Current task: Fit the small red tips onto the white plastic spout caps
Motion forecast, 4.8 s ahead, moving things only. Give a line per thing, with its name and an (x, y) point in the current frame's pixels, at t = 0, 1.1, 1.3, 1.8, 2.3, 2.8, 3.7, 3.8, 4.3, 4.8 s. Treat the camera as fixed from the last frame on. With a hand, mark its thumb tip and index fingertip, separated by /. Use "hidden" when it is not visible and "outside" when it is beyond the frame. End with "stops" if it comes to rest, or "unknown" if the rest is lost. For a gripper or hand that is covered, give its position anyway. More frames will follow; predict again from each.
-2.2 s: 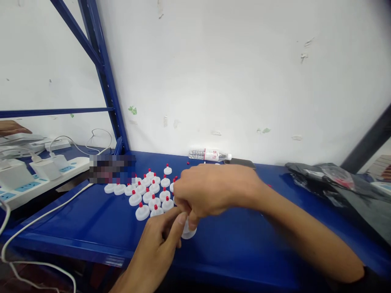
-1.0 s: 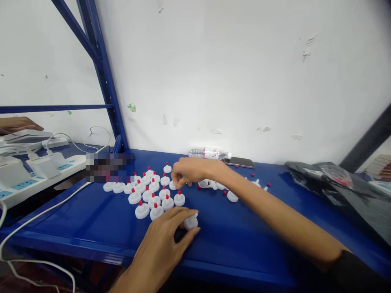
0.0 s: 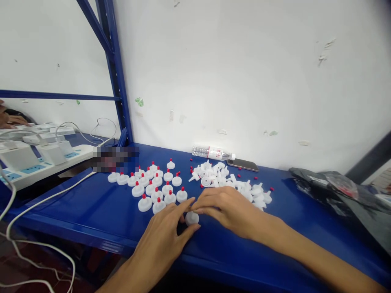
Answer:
white plastic spout cap: (192, 217) (188, 211) (188, 210) (181, 208) stops
small red tip: hidden (190, 206) (189, 205) (182, 203) stops
white plastic spout cap: (206, 181) (210, 179) (209, 181) (199, 228) (205, 232) (197, 225) (197, 228) (197, 228) (201, 218) (199, 199)
small red tip: hidden hidden (201, 188) (201, 188) (201, 188) (199, 181) (197, 220) (197, 222) (203, 210) (198, 192)
left hand: (193, 224)/(195, 200) (192, 226)/(199, 227) (192, 226)/(199, 226) (201, 235)/(201, 233) (204, 240)/(209, 219) (197, 228)/(201, 219) (197, 229)/(191, 238) (198, 229)/(191, 240) (201, 229)/(201, 210) (194, 223)/(201, 214)
right hand: (199, 212)/(191, 214) (204, 181)/(204, 173) (207, 183)/(206, 177) (210, 224)/(201, 223) (210, 187)/(203, 182) (205, 185)/(198, 185) (198, 222)/(191, 222) (198, 223)/(192, 222) (205, 210)/(200, 210) (198, 195)/(194, 194)

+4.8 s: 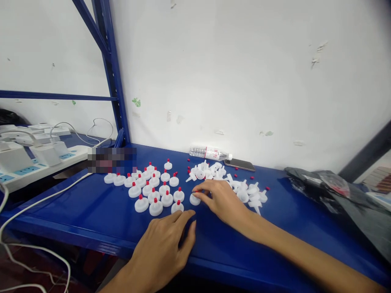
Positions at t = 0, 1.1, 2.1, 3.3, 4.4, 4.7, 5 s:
white plastic spout cap: hidden (199, 216) (196, 218) (196, 220) (195, 222) (196, 225) (203, 224)
small red tip: hidden hidden hidden hidden (195, 211) (196, 215) (205, 216)
left hand: (190, 223)/(197, 214) (196, 225)/(196, 199) (193, 225)/(201, 208) (193, 227)/(200, 209) (193, 228)/(200, 218) (195, 231)/(200, 222) (201, 235)/(197, 215)
right hand: (195, 195)/(191, 194) (198, 218)/(193, 210) (182, 168)/(181, 171) (163, 170)/(159, 170) (196, 211)/(193, 213) (196, 216)/(193, 218) (206, 219)/(201, 220)

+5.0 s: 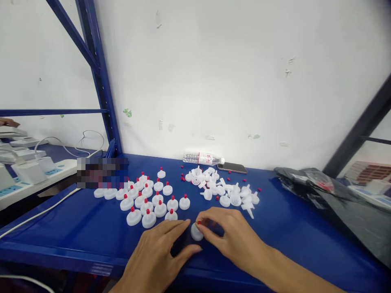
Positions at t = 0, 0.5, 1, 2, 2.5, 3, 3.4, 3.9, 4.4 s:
white plastic spout cap: (197, 232) (187, 193) hidden hidden hidden hidden hidden hidden hidden
white plastic spout cap: hidden hidden hidden hidden hidden (199, 183) (197, 185) (181, 220) (183, 225)
left hand: (196, 243)/(192, 223) (190, 235)/(194, 227) (177, 220)/(179, 212) (170, 216)/(176, 212) (171, 215)/(176, 207) (173, 216)/(178, 210) (176, 218)/(176, 197) (184, 222)/(185, 217) (184, 228)/(186, 222)
right hand: (201, 226)/(196, 228) (187, 189)/(186, 193) (179, 177)/(180, 177) (193, 180)/(197, 173) (195, 177)/(196, 176) (198, 190)/(198, 181) (192, 194)/(188, 175) (205, 202)/(200, 196) (218, 197)/(219, 196)

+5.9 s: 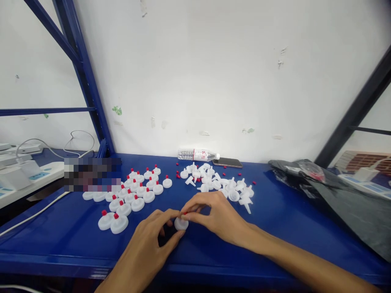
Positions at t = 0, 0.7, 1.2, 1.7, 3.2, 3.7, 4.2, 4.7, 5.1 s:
white plastic spout cap: (181, 223) (182, 224) (161, 209) hidden (159, 207) stops
small red tip: (182, 216) hidden hidden hidden (158, 201) stops
white plastic spout cap: (204, 189) (204, 189) (201, 191) (189, 202) (183, 222) stops
small red tip: hidden hidden hidden hidden hidden (203, 185) (200, 188) (196, 193) (191, 198)
left hand: (180, 228)/(184, 220) (177, 226)/(187, 213) (159, 201)/(162, 197) (173, 214)/(174, 198) (185, 224)/(188, 217) (186, 224)/(188, 217) (187, 225)/(188, 217) (185, 223)/(188, 211) (180, 223)/(187, 197)
right hand: (184, 219)/(181, 217) (180, 224)/(177, 201) (201, 195)/(201, 187) (190, 209)/(190, 199) (208, 185)/(206, 184) (205, 187)/(206, 186) (206, 186)/(205, 187) (205, 186)/(205, 188) (191, 203)/(189, 199)

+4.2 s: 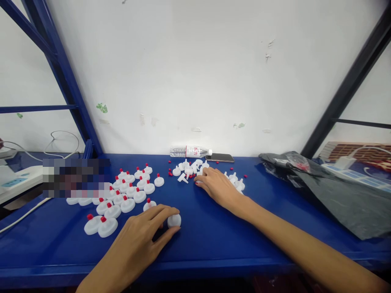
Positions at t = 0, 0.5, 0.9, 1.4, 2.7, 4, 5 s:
white plastic spout cap: (174, 221) (174, 220) (174, 219) (173, 221) (161, 202) stops
small red tip: (192, 185) (187, 190) (182, 196) (174, 215) (161, 196) stops
white plastic spout cap: (182, 177) (182, 177) (182, 177) (182, 177) (183, 179) (176, 220) (171, 215)
left hand: (178, 223)/(179, 215) (176, 221)/(179, 209) (172, 222)/(177, 195) (171, 222)/(173, 188) (171, 224)/(179, 212) (175, 225)/(183, 214) (168, 219)/(164, 213)
right hand: (198, 183)/(197, 183) (197, 183)/(197, 185) (182, 200)/(179, 196) (171, 218)/(168, 218) (189, 189)/(178, 180) (183, 178)/(185, 179) (170, 205)/(166, 206)

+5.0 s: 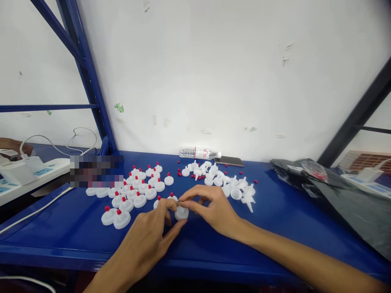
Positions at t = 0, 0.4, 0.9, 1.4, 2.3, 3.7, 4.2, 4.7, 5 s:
small red tip: (159, 198) (159, 198) (159, 198) (152, 195) stops
white plastic spout cap: (172, 199) (172, 199) (172, 199) (162, 194) stops
small red tip: (172, 195) (172, 195) (172, 195) (162, 187) stops
white plastic spout cap: (181, 213) (181, 215) (188, 192) (173, 194) stops
small red tip: (179, 203) (179, 208) (187, 186) (174, 188) stops
white plastic spout cap: hidden hidden hidden hidden hidden hidden (194, 169) (181, 211) (179, 214)
left hand: (178, 217)/(175, 211) (179, 215)/(176, 209) (185, 228)/(189, 228) (182, 223)/(189, 214) (182, 225)/(189, 218) (182, 224)/(189, 220) (180, 221)/(189, 202) (179, 221)/(186, 207) (179, 221)/(185, 207)
right hand: (182, 203)/(178, 204) (178, 210)/(173, 207) (189, 187)/(183, 185) (188, 200)/(170, 184) (189, 201)/(171, 186) (189, 185)/(178, 178) (186, 170)/(182, 171) (176, 207)/(175, 206) (179, 180)/(176, 183)

